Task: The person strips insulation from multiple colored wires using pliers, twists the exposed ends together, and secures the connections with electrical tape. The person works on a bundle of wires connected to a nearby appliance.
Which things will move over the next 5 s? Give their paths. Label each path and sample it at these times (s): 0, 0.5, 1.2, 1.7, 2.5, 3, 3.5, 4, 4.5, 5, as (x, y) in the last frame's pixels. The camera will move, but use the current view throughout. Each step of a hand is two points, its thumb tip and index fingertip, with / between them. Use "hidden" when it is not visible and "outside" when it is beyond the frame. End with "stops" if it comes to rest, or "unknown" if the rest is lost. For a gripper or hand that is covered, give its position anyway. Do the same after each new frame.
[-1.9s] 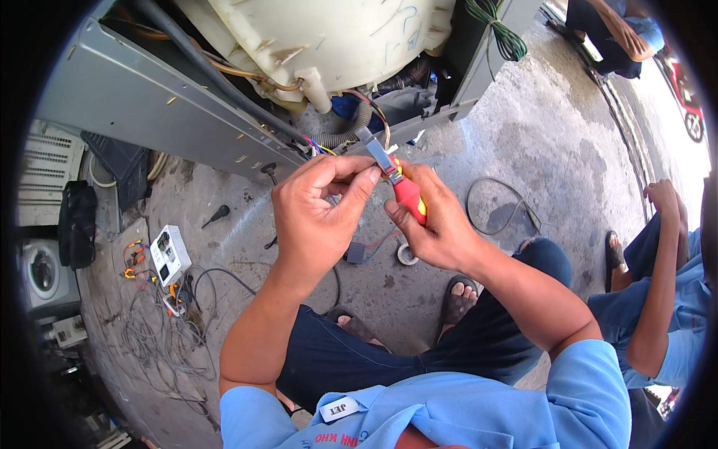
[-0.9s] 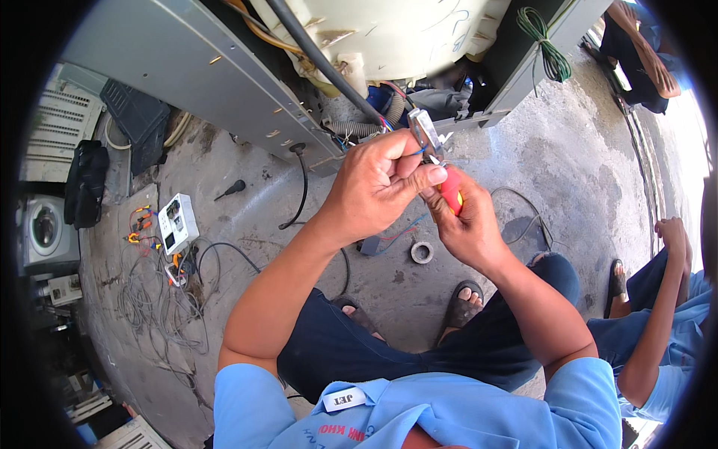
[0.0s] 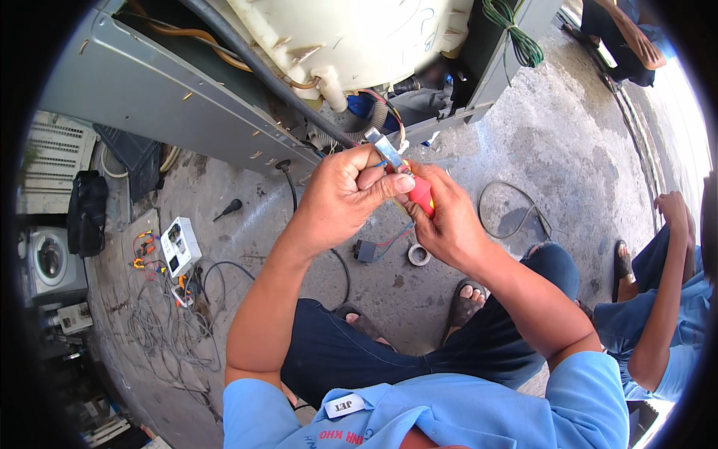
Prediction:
red and yellow pliers: (413, 183) (424, 174) (422, 172) (386, 172) (416, 143) (422, 136) (431, 141) (461, 133) (433, 201) (484, 144)
gray cable with colored wires: (355, 146) (349, 136) (328, 139) (336, 160) (388, 126) (387, 117) (391, 127) (398, 108) (358, 85) (329, 73)
left hand: (410, 181)/(385, 189) (408, 164)/(359, 187) (290, 134)/(301, 179) (434, 302)/(408, 258) (371, 178)/(366, 146) (357, 175)/(366, 183) (387, 191)/(373, 167) (426, 221)/(428, 219) (415, 207)/(415, 202) (347, 169)/(354, 175)
right hand: (407, 201)/(405, 166) (411, 183)/(419, 171) (388, 174)/(391, 190) (377, 165)/(361, 190) (447, 133)/(432, 129) (443, 122)/(432, 120) (446, 133)/(434, 130) (445, 126)/(444, 126) (434, 228)/(433, 206) (481, 167)/(484, 152)

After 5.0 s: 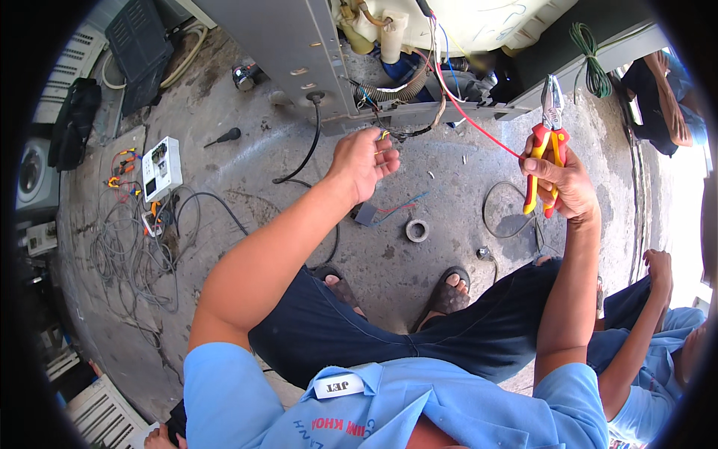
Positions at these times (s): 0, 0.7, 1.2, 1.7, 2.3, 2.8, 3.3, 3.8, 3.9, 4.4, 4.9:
red and yellow pliers: (549, 144) (556, 144) (529, 149) (557, 143) (500, 162) (488, 156) (477, 194) (469, 220) stops
gray cable with colored wires: (432, 16) (445, 36) (427, 44) (397, 27) stops
taped harness with yellow, blue and red wires: (387, 134) (391, 134) (415, 154) (423, 163) (443, 159) (430, 168) (405, 169) (398, 176) (396, 177) (401, 186) (417, 176)
left hand: (383, 121)/(383, 131) (430, 204)/(420, 198) (408, 155)/(408, 159) (416, 166)/(422, 171) (429, 180)/(430, 184) (391, 205)/(390, 213) (368, 223)/(357, 223) (377, 242)/(372, 240) (381, 246)/(375, 244) (369, 196)/(363, 206) (404, 183)/(396, 181)
right hand: (526, 163)/(529, 151) (529, 159)/(532, 151) (504, 164)/(511, 149) (516, 144)/(529, 147) (465, 181)/(472, 172) (463, 183)/(469, 169) (472, 205)/(474, 206) (427, 162)/(439, 164) (407, 173)/(418, 168) (396, 189)/(393, 185) (410, 180)/(412, 181)

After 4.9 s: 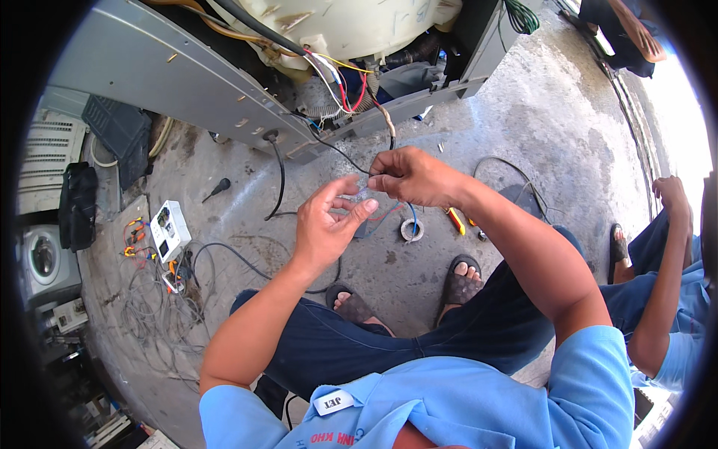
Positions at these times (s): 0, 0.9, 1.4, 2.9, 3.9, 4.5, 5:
gray cable with colored wires: (306, 53) (306, 53) (306, 53) (290, 133) (302, 109) (291, 140) (273, 132)
taped harness with yellow, blue and red wires: (381, 180) (401, 151) (397, 156) (343, 159) stops
left hand: (364, 191)/(360, 191) (335, 204)/(331, 207) (322, 182)/(320, 183) (293, 138)/(300, 135) (297, 144)/(319, 109) (292, 151)/(294, 138) (211, 130)/(226, 114)
right hand: (373, 186)/(378, 186) (396, 163)/(399, 160) (394, 164)/(398, 160) (374, 166)/(378, 175) (331, 147)/(327, 137) (331, 107)/(335, 122) (275, 182)/(268, 175)

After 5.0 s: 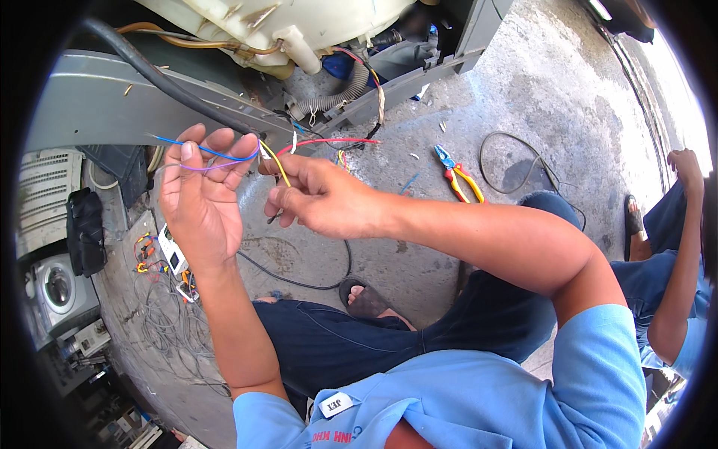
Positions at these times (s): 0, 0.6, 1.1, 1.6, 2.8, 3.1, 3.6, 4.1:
gray cable with colored wires: (258, 137) (260, 143) (254, 148) (252, 140) (255, 120) (260, 118) (263, 151) (269, 151)
left hand: (188, 150)/(203, 129) (194, 173)/(214, 145) (202, 171)/(219, 145) (232, 180)/(215, 145) (239, 176)/(250, 158) (249, 158)/(250, 127) (267, 156)/(264, 141) (281, 155)/(272, 142)
right hand: (264, 192)/(260, 182) (300, 131)/(306, 143) (323, 104)/(336, 111) (329, 84)/(337, 105) (330, 81)/(338, 102) (316, 108)/(329, 127) (321, 97)/(330, 114) (294, 140)/(322, 160)

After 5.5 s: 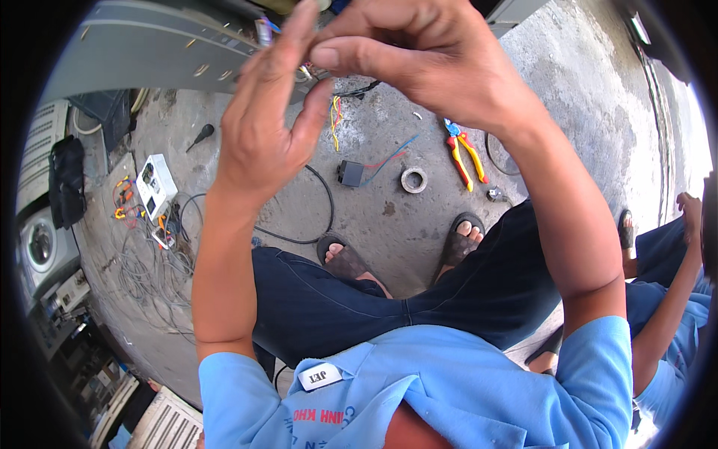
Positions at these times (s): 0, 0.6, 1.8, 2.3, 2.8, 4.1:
gray cable with colored wires: (298, 65) (222, 73) (252, 71) (249, 66) (269, 58) (260, 83)
black capacitor with red and blue leads: (351, 173) (351, 173) hidden (417, 240) (433, 209) (320, 203)
left hand: (326, 74)/(328, 23) (218, 73)/(230, 46) (251, 71)/(256, 57) (266, 65)/(280, 46) (281, 46)/(301, 30) (360, 180)/(354, 165)
right hand: (329, 54)/(317, 63) (415, 148)/(414, 146) (369, 165)/(374, 155) (401, 185)/(402, 193) (414, 136)/(416, 144) (379, 184)/(405, 184)

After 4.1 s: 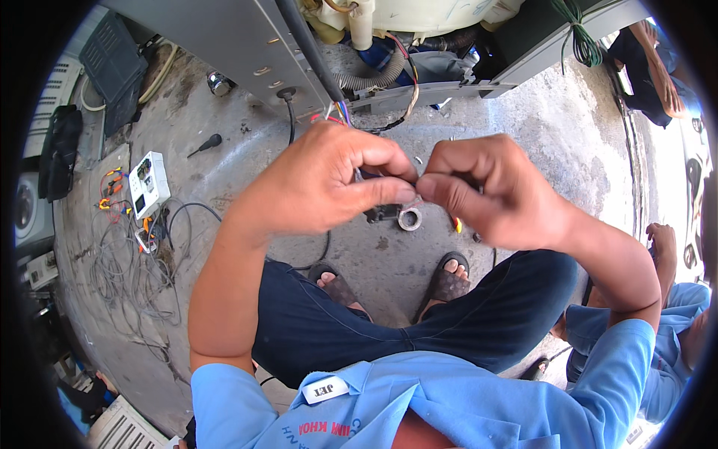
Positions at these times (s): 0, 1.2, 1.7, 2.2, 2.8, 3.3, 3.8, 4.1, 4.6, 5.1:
gray cable with colored wires: (339, 101) (274, 121) (281, 149) (248, 137) (318, 81) (347, 68) (345, 46) (331, 50) (349, 57) (363, 59)
black capacitor with red and blue leads: (383, 211) (304, 226) (290, 213) (265, 223) (355, 177) (394, 143) (413, 143) (371, 130) (410, 152) (361, 153)
taped harness with yellow, blue and red wires: (379, 128) hidden hidden (379, 129) (434, 113) (425, 91) (430, 103) (415, 104) (411, 122) (405, 122)
left hand: (408, 199)/(402, 187) (296, 179)/(310, 148) (314, 178)/(308, 156) (199, 180)/(214, 157) (328, 102)/(336, 99) (397, 106)/(397, 106) (392, 57)/(397, 61) (385, 56)/(388, 55) (409, 73)/(410, 70) (404, 86)/(411, 91)
right hand: (426, 203)/(442, 207) (362, 152)/(308, 135) (376, 113)/(378, 121) (367, 134)/(369, 136) (449, 64)/(422, 78) (467, 45)/(438, 55) (437, 57)/(401, 65) (416, 80)/(417, 107) (403, 100)/(417, 119) (443, 99)/(429, 60)

